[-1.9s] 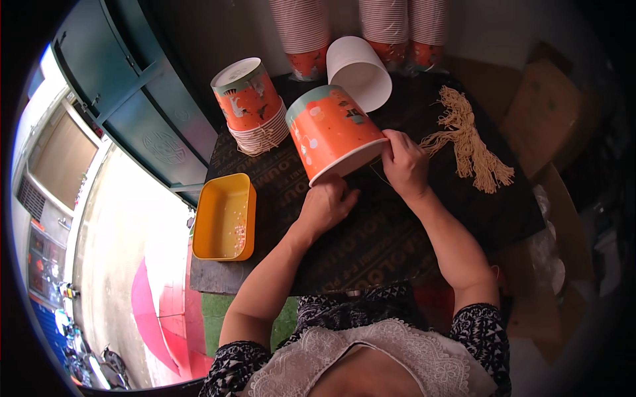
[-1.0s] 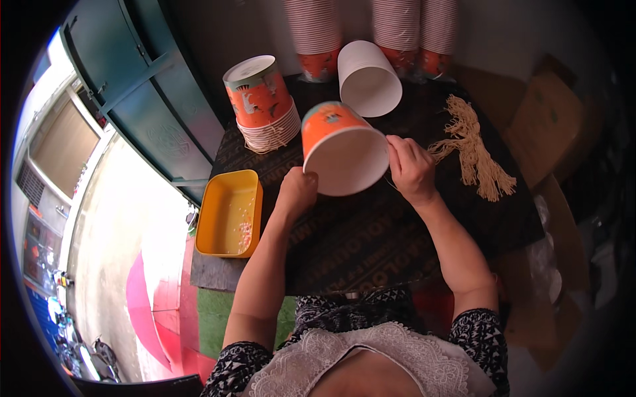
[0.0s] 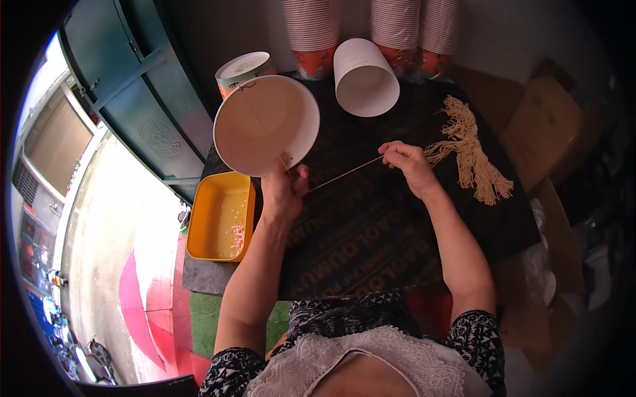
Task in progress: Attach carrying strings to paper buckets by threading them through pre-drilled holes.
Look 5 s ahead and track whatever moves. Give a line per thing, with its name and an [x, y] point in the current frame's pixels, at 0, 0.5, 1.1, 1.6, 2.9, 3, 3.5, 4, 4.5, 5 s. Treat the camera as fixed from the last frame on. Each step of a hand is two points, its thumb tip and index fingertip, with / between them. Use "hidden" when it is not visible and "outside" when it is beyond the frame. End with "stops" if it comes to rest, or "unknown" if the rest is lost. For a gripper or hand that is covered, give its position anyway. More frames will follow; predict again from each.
orange patterned paper bucket: [266, 126] [306, 132] [303, 134] [299, 132] [323, 136] [329, 136] [349, 130] [343, 134] [330, 142] [331, 143]
beige carrying string: [330, 182] [341, 197] [337, 205] [328, 194] [327, 184] [330, 183] [328, 183] [325, 140] [310, 151] [311, 153]
left hand: [285, 152]/[288, 152] [314, 159]/[323, 164] [316, 166]/[323, 166] [323, 165]/[342, 155] [318, 164]/[342, 189] [325, 168]/[346, 198] [311, 160]/[322, 171] [344, 180]/[346, 174] [336, 176]/[337, 168] [338, 179]/[340, 170]
right hand: [384, 155]/[382, 162] [398, 141]/[394, 149] [380, 151]/[378, 157] [364, 168]/[364, 165] [357, 184]/[355, 182] [361, 178]/[361, 175] [378, 160]/[380, 160] [378, 159]/[381, 156] [369, 178]/[375, 182] [366, 182]/[372, 186]

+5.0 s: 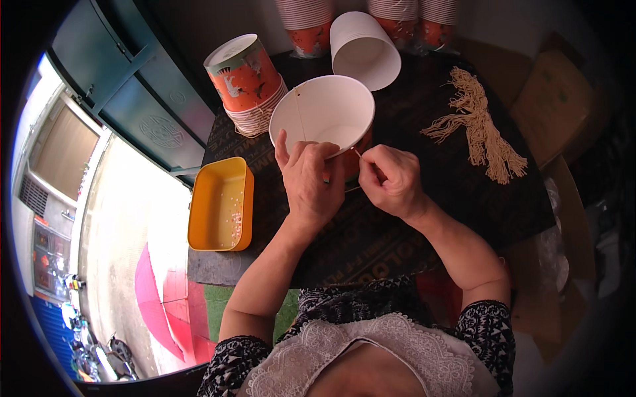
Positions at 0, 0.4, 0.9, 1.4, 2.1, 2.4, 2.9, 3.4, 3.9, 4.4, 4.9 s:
orange patterned paper bucket: [324, 121] [325, 122] [328, 121] [322, 113] [335, 110] [330, 112] [307, 142] [304, 152] [305, 147] stops
beige carrying string: [303, 133] [305, 134] [309, 136] [355, 176] [340, 193] [332, 178] [344, 185] [339, 192] [338, 191] [340, 191] [346, 187]
left hand: [335, 159]/[335, 149] [339, 161]/[338, 150] [343, 162]/[343, 154] [346, 167]/[347, 165] [311, 147]/[308, 122] [341, 153]/[345, 155] [343, 161]/[341, 152] [346, 171]/[342, 170] stops
right hand: [365, 161]/[372, 166] [364, 162]/[372, 166] [364, 159]/[371, 162] [365, 151]/[368, 167] [372, 143]/[374, 157] [369, 143]/[371, 154] [354, 159]/[355, 165] [352, 163]/[355, 171] [355, 164]/[352, 165] [352, 172]/[354, 171] [358, 171]/[362, 173]

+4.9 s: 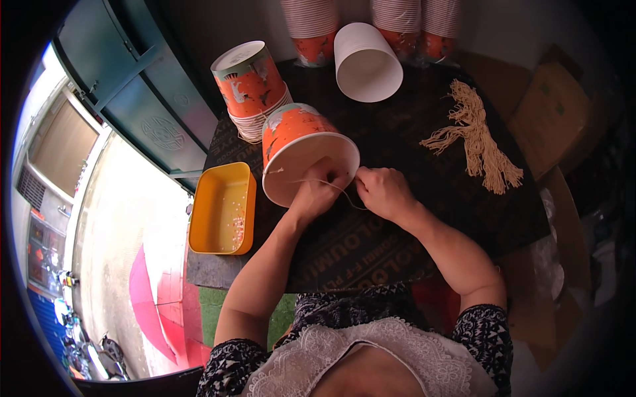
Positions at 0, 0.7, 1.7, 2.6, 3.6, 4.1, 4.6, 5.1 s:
orange patterned paper bucket: [309, 153] [319, 149] [323, 146] [320, 145] [318, 146] [316, 146] [313, 146] [322, 141]
left hand: [344, 179]/[341, 179] [349, 186]/[348, 185] [358, 185]/[354, 182] [351, 179]/[349, 180] [349, 178]/[348, 178] [346, 183]/[343, 181] [345, 184]/[344, 180] [347, 181]/[348, 174]
right hand: [358, 180]/[362, 182] [361, 171]/[369, 180] [357, 178]/[358, 187] [363, 174]/[358, 167] [358, 175]/[358, 177] [352, 180]/[354, 184] [357, 174]/[354, 170] [359, 172]/[354, 169]

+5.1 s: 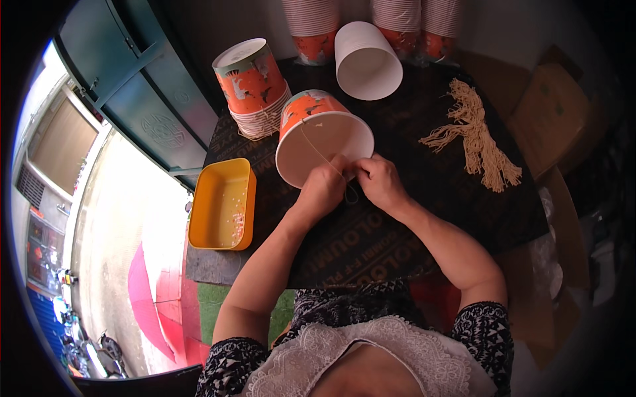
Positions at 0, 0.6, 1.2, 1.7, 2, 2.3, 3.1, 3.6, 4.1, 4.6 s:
orange patterned paper bucket: [322, 137] [322, 139] [323, 139] [322, 139] [321, 140] [318, 140] [313, 144] stops
beige carrying string: [345, 182] [348, 181] [348, 183] [344, 184] [339, 187] [338, 184] [338, 183] [337, 185] [336, 179] [343, 166]
right hand: [359, 169]/[354, 166] [360, 168]/[352, 158] [361, 167]/[353, 163] [360, 169]/[354, 164] [357, 172]/[357, 168] [356, 177]/[356, 173] [356, 183]/[350, 179] [356, 182]/[348, 174] [347, 185]/[350, 180] [358, 182]/[364, 177]

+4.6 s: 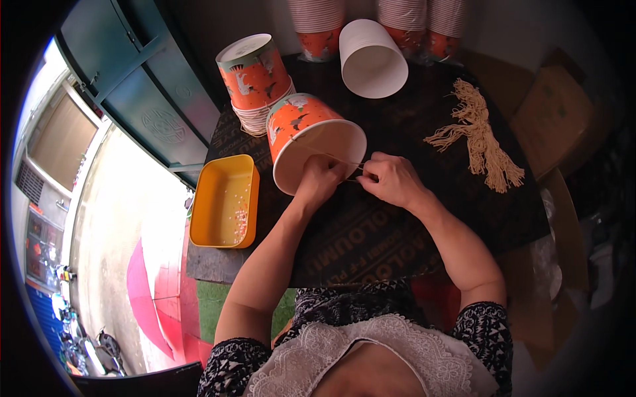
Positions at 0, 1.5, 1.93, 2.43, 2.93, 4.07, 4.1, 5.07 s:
beige carrying string: [348, 164] [351, 168] [356, 178] [346, 186] [346, 187] [335, 190] stops
right hand: [363, 180]/[369, 176] [361, 173]/[362, 173] [375, 153]/[386, 177] [363, 162]/[368, 157] [357, 175]/[363, 163] [358, 169]/[358, 168] stops

